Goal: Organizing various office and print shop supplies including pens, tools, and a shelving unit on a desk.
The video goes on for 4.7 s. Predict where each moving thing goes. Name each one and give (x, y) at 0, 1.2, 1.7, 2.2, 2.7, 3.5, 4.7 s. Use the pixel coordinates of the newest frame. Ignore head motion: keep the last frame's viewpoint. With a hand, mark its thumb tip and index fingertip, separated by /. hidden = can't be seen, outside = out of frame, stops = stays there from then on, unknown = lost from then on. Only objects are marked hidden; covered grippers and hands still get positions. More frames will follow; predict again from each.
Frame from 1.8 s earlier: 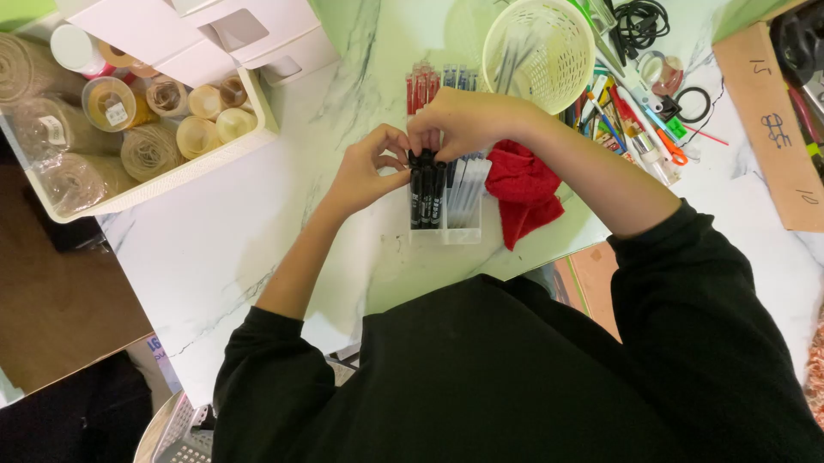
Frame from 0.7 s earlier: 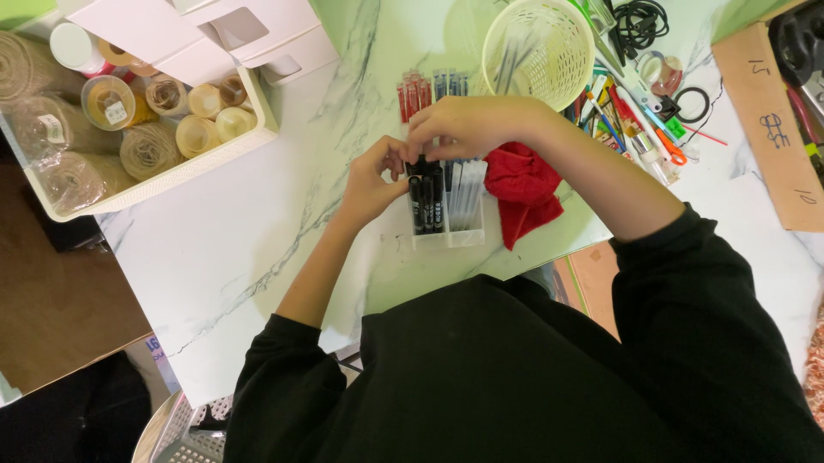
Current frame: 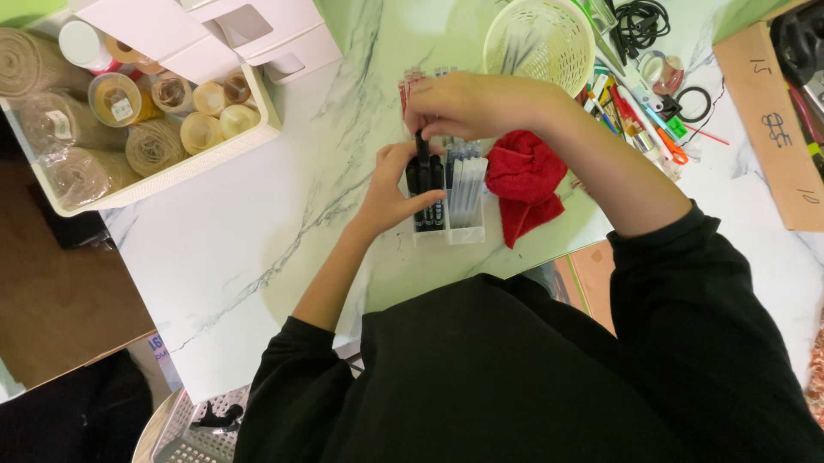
black marker: (424, 161) (427, 188) hidden hidden hidden hidden hidden
round cream mesh basket: (538, 51) (538, 51) (538, 51) (538, 51) (538, 51) (556, 56) (549, 45)
bunch of clear pens: (514, 51) (514, 51) (514, 51) (514, 51) (514, 51) (517, 67) (473, 194)
left hand: (443, 196)/(429, 148) (414, 161)/(424, 144) (451, 188)/(434, 145) (451, 192)/(421, 140) (463, 122)/(466, 81) (514, 99)/(522, 36) (462, 193)/(479, 138)
right hand: (428, 138)/(421, 131) (439, 197)/(423, 160) (463, 166)/(446, 130) (490, 156)/(482, 129) (563, 75)/(569, 55) (508, 67)/(516, 44) (475, 185)/(470, 170)

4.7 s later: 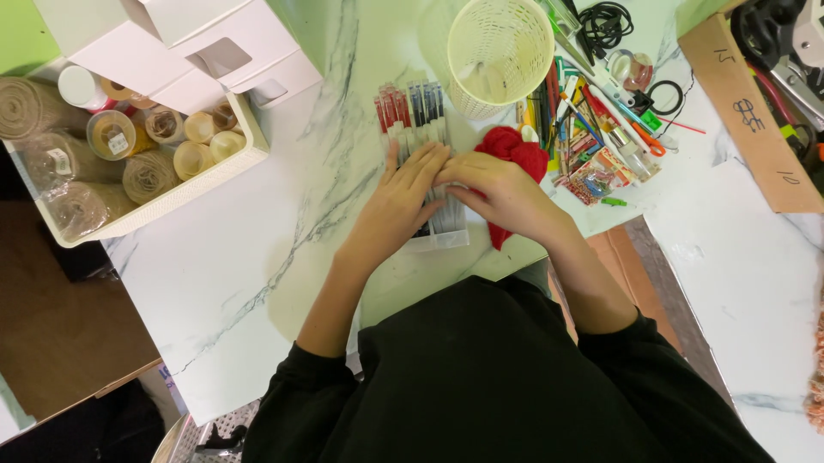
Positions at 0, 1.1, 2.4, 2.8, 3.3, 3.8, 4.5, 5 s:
clear plastic pen organizer: (420, 167) (420, 167) (420, 167) (420, 177) (389, 108) (337, 47) (324, 38) (324, 38)
round cream mesh basket: (500, 54) (511, 140) (498, 49) stops
left hand: (440, 203)/(446, 150) (470, 174)/(478, 141) (384, 142)/(385, 112) (429, 268)/(389, 195) (404, 182)/(361, 134) (356, 124)/(325, 97) (350, 117)/(329, 101) (447, 147)/(424, 99)
right hand: (450, 195)/(443, 181) (504, 181)/(482, 166) (442, 142)/(434, 126) (470, 193)/(466, 148) (439, 179)/(439, 102) (390, 99)/(383, 30) (372, 96)/(371, 18) (489, 116)/(481, 102)

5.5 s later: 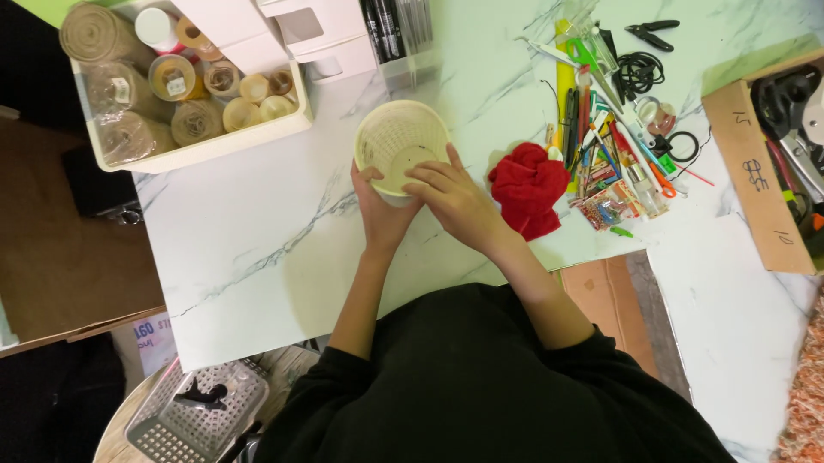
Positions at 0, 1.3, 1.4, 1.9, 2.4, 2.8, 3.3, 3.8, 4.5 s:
round cream mesh basket: (403, 150) (469, 116) (469, 118) (506, 147) stops
red cloth: (528, 188) (497, 207) (495, 212) (573, 242) (711, 288) (737, 328) (700, 337) stops
cardboard box of tools: (776, 161) (776, 161) (776, 161) (776, 161) (776, 161) (776, 161) outside outside outside
left hand: (426, 190)/(379, 175) (480, 169)/(420, 113) (479, 170)/(424, 125) (572, 240)/(586, 190) (755, 283)/(763, 274) (794, 254)/(774, 226) (807, 198)/(763, 168) outside/(823, 171) (768, 124)/(751, 94)
right hand: (428, 200)/(409, 186) (499, 234)/(523, 212) (505, 238)/(529, 212) (619, 272)/(645, 241) (793, 331)/outside outside outside outside outside

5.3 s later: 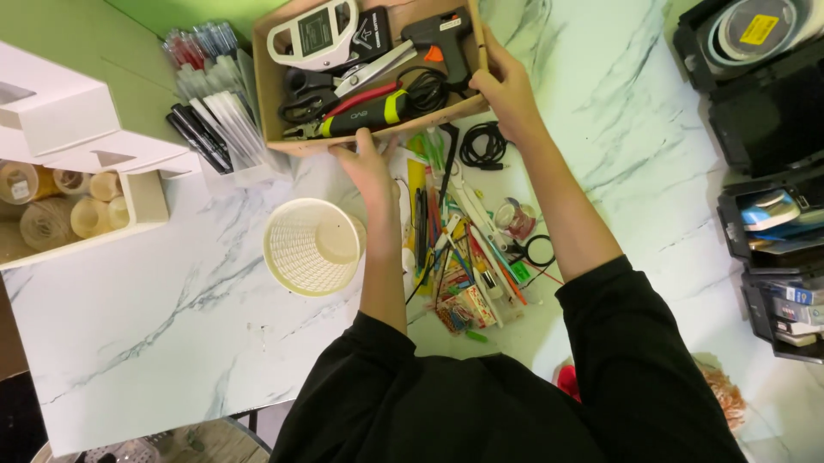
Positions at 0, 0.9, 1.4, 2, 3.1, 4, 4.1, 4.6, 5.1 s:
cardboard box of tools: (371, 71) (360, 55) (367, 51) (378, 49) (408, 48) stops
pile of loose stationery: (463, 238) (463, 232) (466, 231) (469, 228) (482, 213) (548, 186) (552, 186) (544, 189) (548, 182)
left hand: (368, 129)/(347, 123) (445, 112)/(408, 92) (462, 144)/(442, 111) (467, 151)/(443, 116) (483, 294)/(463, 240) (567, 266)/(570, 222) (574, 262)/(576, 218) (511, 249)/(484, 202) (536, 250)/(526, 205)
right hand: (475, 81)/(475, 21) (449, 37)/outside (466, 39)/(465, 4) (493, 37)/(488, 44) (503, 312)/(546, 271) (560, 283)/(588, 254) (566, 280)/(596, 251) (497, 296)/(513, 260) (532, 274)/(546, 246)

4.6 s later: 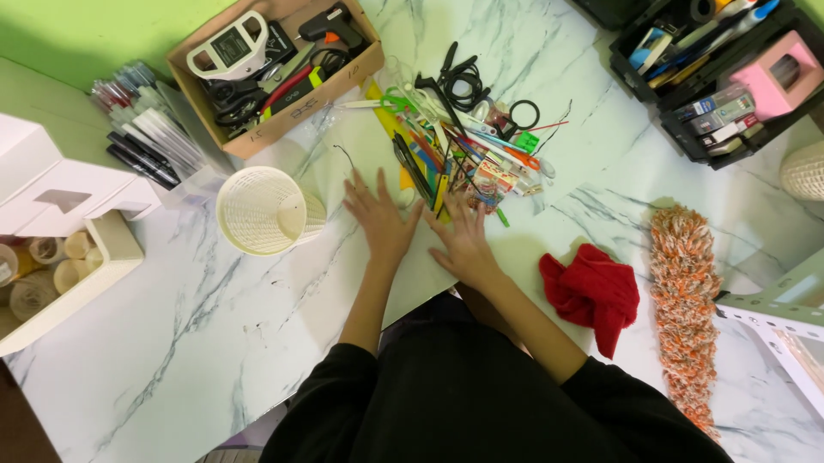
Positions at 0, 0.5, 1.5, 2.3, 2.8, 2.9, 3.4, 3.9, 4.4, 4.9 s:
pile of loose stationery: (457, 148) (460, 142) (484, 131) (464, 113) stops
left hand: (424, 204)/(381, 170) (451, 197)/(423, 160) (446, 186)/(411, 155) (339, 286)/(333, 271) outside outside outside outside outside outside
right hand: (430, 251)/(427, 211) (455, 219)/(454, 188) (474, 226)/(470, 191) (343, 290)/(317, 260) outside outside outside outside outside outside

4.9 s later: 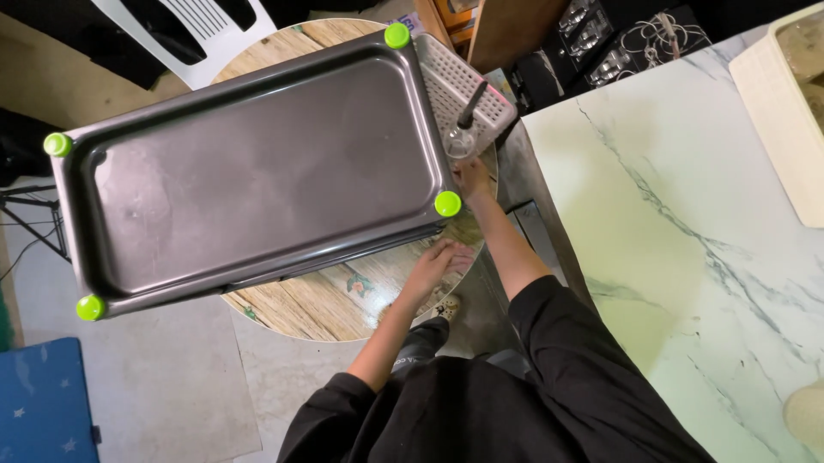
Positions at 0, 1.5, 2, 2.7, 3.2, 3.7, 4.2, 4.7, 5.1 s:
grey perforated basket: (461, 100) (631, 104) (659, 121) (671, 100) stops
clear spray bottle with black trigger: (463, 129) (656, 138) (684, 145) (701, 124) stops
black tiered shelf rack with green caps: (255, 174) (255, 174) (255, 174) (255, 174) (283, 110) (293, 104) (288, 78) (359, 65) (452, 78)
left hand: (453, 245)/(463, 248) (641, 169)/(644, 125) (662, 176)/(672, 130) (469, 189)/(472, 179) (307, 194)/(317, 189) (300, 178)/(313, 172) (297, 163)/(304, 159) (315, 123)/(318, 123) (434, 165)/(440, 170)
right hand: (457, 160)/(459, 158) (624, 196)/(623, 193) (657, 201)/(649, 205) (526, 189)/(530, 174) (427, 170)/(437, 154) (419, 151)/(431, 125) (424, 165)/(437, 141) (473, 201)/(481, 183) (579, 254)/(585, 250)

